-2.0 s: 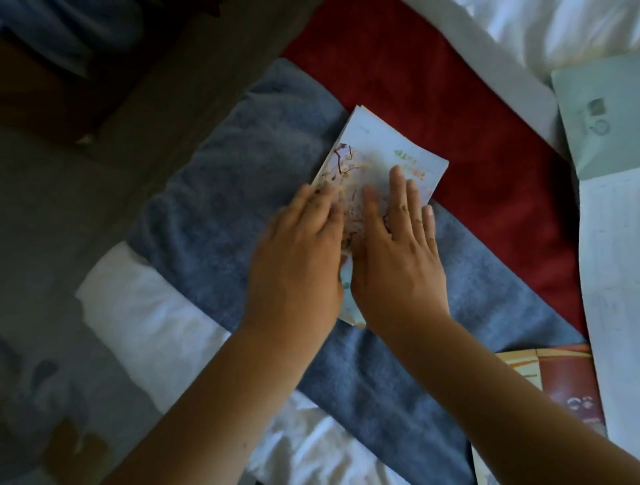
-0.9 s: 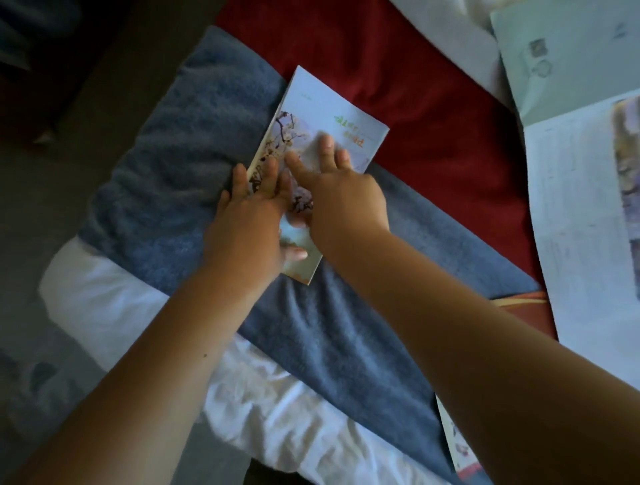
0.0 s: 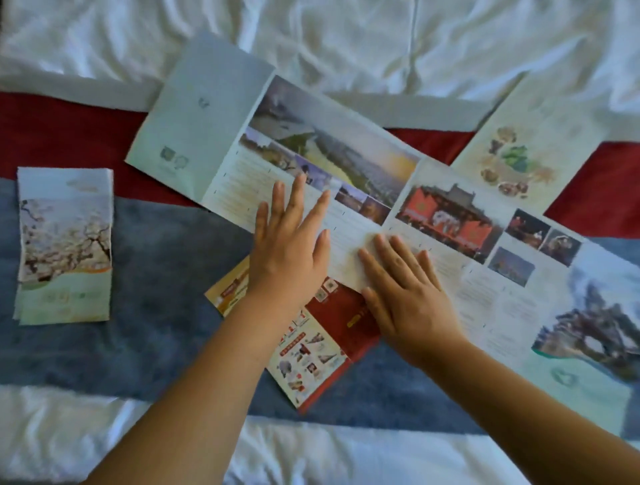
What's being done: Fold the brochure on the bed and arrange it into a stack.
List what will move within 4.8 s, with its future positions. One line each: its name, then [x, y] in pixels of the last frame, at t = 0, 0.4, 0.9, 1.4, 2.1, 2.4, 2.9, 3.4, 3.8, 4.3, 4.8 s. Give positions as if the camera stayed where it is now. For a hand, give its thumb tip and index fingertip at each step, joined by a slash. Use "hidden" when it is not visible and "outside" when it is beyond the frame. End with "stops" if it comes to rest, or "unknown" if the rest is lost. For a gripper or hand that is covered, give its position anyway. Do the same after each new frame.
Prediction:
accordion brochure with horse statue cover: [400, 222] [441, 252] [455, 249] [433, 235] [411, 224] [400, 222] [369, 221] [406, 220] [405, 222] [470, 224] [526, 224]
left hand: [326, 228]/[323, 184] [347, 241]/[339, 195] [355, 269]/[336, 223] [298, 241]/[284, 199] [244, 216]/[225, 180] [239, 233]/[227, 193] [243, 246]/[224, 204] [255, 254]/[227, 206] [281, 247]/[248, 195] [358, 238]/[322, 189] [413, 237]/[376, 188]
right hand: [365, 287]/[363, 247] [433, 323]/[417, 284] [403, 296]/[408, 251] [341, 259]/[345, 216] [328, 252]/[346, 201] [269, 274]/[280, 223] [254, 273]/[257, 227] [356, 242]/[375, 198] [357, 245]/[377, 200] [417, 253]/[430, 208] [464, 259]/[485, 207]

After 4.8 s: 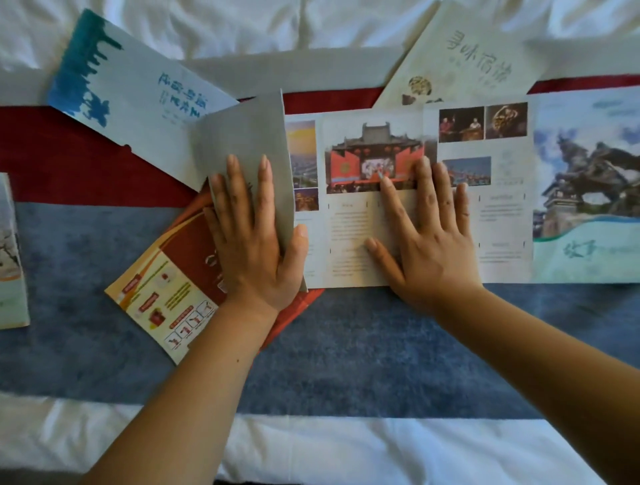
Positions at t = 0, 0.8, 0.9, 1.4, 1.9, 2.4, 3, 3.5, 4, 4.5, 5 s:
accordion brochure with horse statue cover: [425, 192] [305, 234] [286, 239] [237, 247] [236, 242] [263, 239] [303, 226] [312, 229] [313, 227] [296, 235] [204, 238]
left hand: [299, 218]/[261, 166] [210, 256]/[188, 213] [193, 263]/[171, 222] [143, 275]/[99, 240] [166, 272]/[126, 231] [194, 263]/[151, 225] [279, 253]/[229, 210] [296, 239]/[265, 203] [306, 240]/[267, 203] [288, 243]/[269, 205] [164, 260]/[169, 231]
right hand: [371, 236]/[393, 174] [306, 263]/[305, 212] [286, 269]/[284, 219] [233, 279]/[233, 227] [219, 275]/[215, 224] [280, 255]/[297, 194] [315, 238]/[319, 187] [348, 226]/[350, 180] [339, 225]/[353, 176] [293, 240]/[303, 189] [185, 258]/[202, 205]

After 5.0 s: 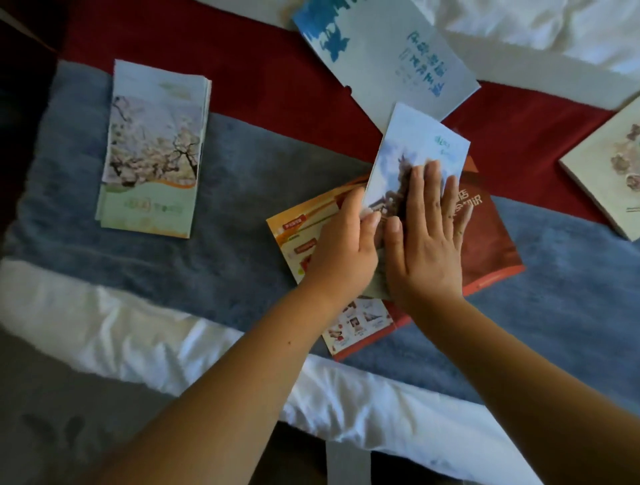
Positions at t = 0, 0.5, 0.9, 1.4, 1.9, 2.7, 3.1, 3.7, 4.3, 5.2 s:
accordion brochure with horse statue cover: [410, 200] [344, 195] [336, 202] [337, 196] [223, 151] [138, 144] [130, 144] [152, 149] stops
red fire safety leaflet: [385, 265] [385, 265] [385, 265] [385, 265] [385, 265] [385, 265] [385, 265] [385, 265] [385, 265] [482, 262]
left hand: [374, 211]/[372, 185] [308, 209]/[313, 161] [341, 258]/[314, 201] [369, 271]/[333, 208] [257, 230]/[221, 169] [184, 215]/[137, 167] [167, 206]/[130, 166] [187, 207]/[157, 160] [206, 170]/[186, 180] [478, 244]/[473, 191]
right hand: [399, 214]/[425, 168] [340, 214]/[355, 171] [349, 209]/[352, 175] [343, 201]/[342, 165] [239, 171]/[232, 139] [161, 164]/[149, 135] [135, 171]/[127, 114] [186, 178]/[157, 127] [265, 174]/[246, 128] [515, 271]/[539, 233]

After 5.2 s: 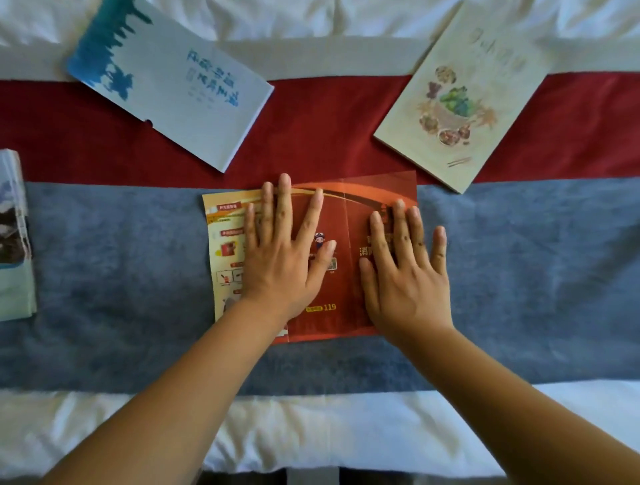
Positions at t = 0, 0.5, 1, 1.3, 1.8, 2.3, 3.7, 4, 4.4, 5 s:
red fire safety leaflet: [320, 260] [321, 266] [325, 258] [333, 262] [275, 253] [249, 252] [176, 266] [167, 270] [165, 257] [186, 251]
left hand: [329, 240]/[310, 190] [291, 287]/[253, 243] [301, 281]/[252, 232] [287, 274]/[287, 242] [207, 260]/[164, 215] [205, 269]/[181, 232] [139, 275]/[132, 236] [130, 276]/[131, 241] [116, 274]/[97, 235] [176, 273]/[140, 242]
right hand: [369, 256]/[383, 212] [346, 280]/[367, 223] [325, 270]/[356, 217] [303, 276]/[326, 220] [259, 278]/[283, 220] [225, 279]/[249, 225] [105, 277]/[103, 230] [85, 277]/[76, 241] [135, 270]/[121, 235] [198, 254]/[208, 209]

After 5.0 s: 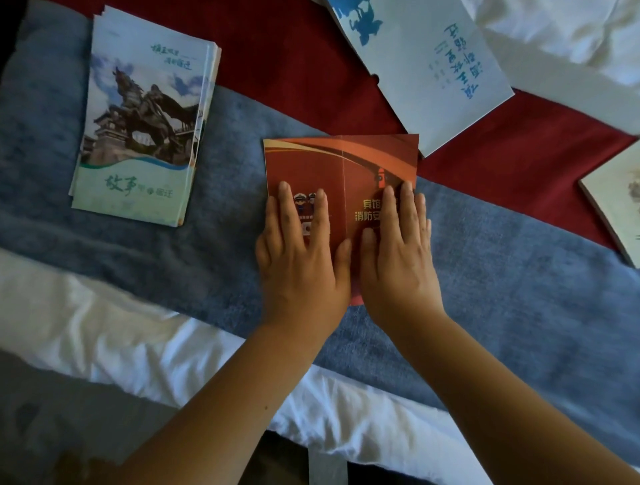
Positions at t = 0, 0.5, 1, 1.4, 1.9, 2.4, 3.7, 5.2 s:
red fire safety leaflet: [343, 218] [327, 209] [332, 195] [333, 194] [190, 130] [148, 115] [161, 148] [161, 148]
white and teal paper sleeve: [420, 62] [420, 62] [420, 62] [420, 62] [420, 62] [420, 62] [420, 62] [549, 171]
left hand: [347, 240]/[314, 194] [344, 223]/[304, 147] [323, 227]/[314, 183] [324, 238]/[320, 188] [161, 166]/[170, 114] [154, 172]/[152, 134] [229, 170]/[229, 106] outside/[603, 97]
right hand: [372, 229]/[393, 188] [337, 226]/[347, 170] [345, 244]/[348, 200] [336, 242]/[345, 193] [212, 197]/[215, 148] [180, 174]/[180, 127] [298, 180]/[284, 137] [593, 220]/[605, 181]

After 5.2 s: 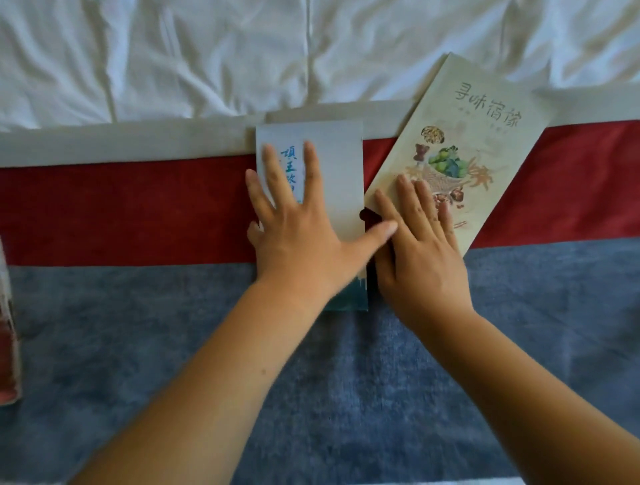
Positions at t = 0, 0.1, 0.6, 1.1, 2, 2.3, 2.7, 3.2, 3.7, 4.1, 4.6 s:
white and teal paper sleeve: [312, 213] [318, 215] [309, 211] [301, 206] [312, 216] [318, 221] [322, 224] [307, 227] [185, 251] [7, 286] outside
cream booklet with food illustration: [460, 155] [460, 155] [441, 150] [451, 189] [393, 216] [386, 223] [400, 224] [388, 184] [292, 182] [146, 206] [130, 226]
left hand: [395, 216]/[305, 138] [396, 242]/[327, 168] [379, 269]/[318, 211] [355, 260]/[309, 214] [367, 285]/[317, 221] [373, 291]/[305, 229] [377, 306]/[301, 229] [338, 307]/[286, 227] [211, 317]/[154, 245] [36, 369]/outside [4, 406]/outside
right hand: [383, 236]/[385, 190] [381, 239]/[388, 189] [419, 221]/[479, 175] [487, 254]/[500, 205] [442, 272]/[454, 211] [433, 259]/[449, 216] [421, 268]/[446, 216] [341, 274]/[364, 215] [214, 305]/[222, 245] [39, 345]/[32, 291] outside

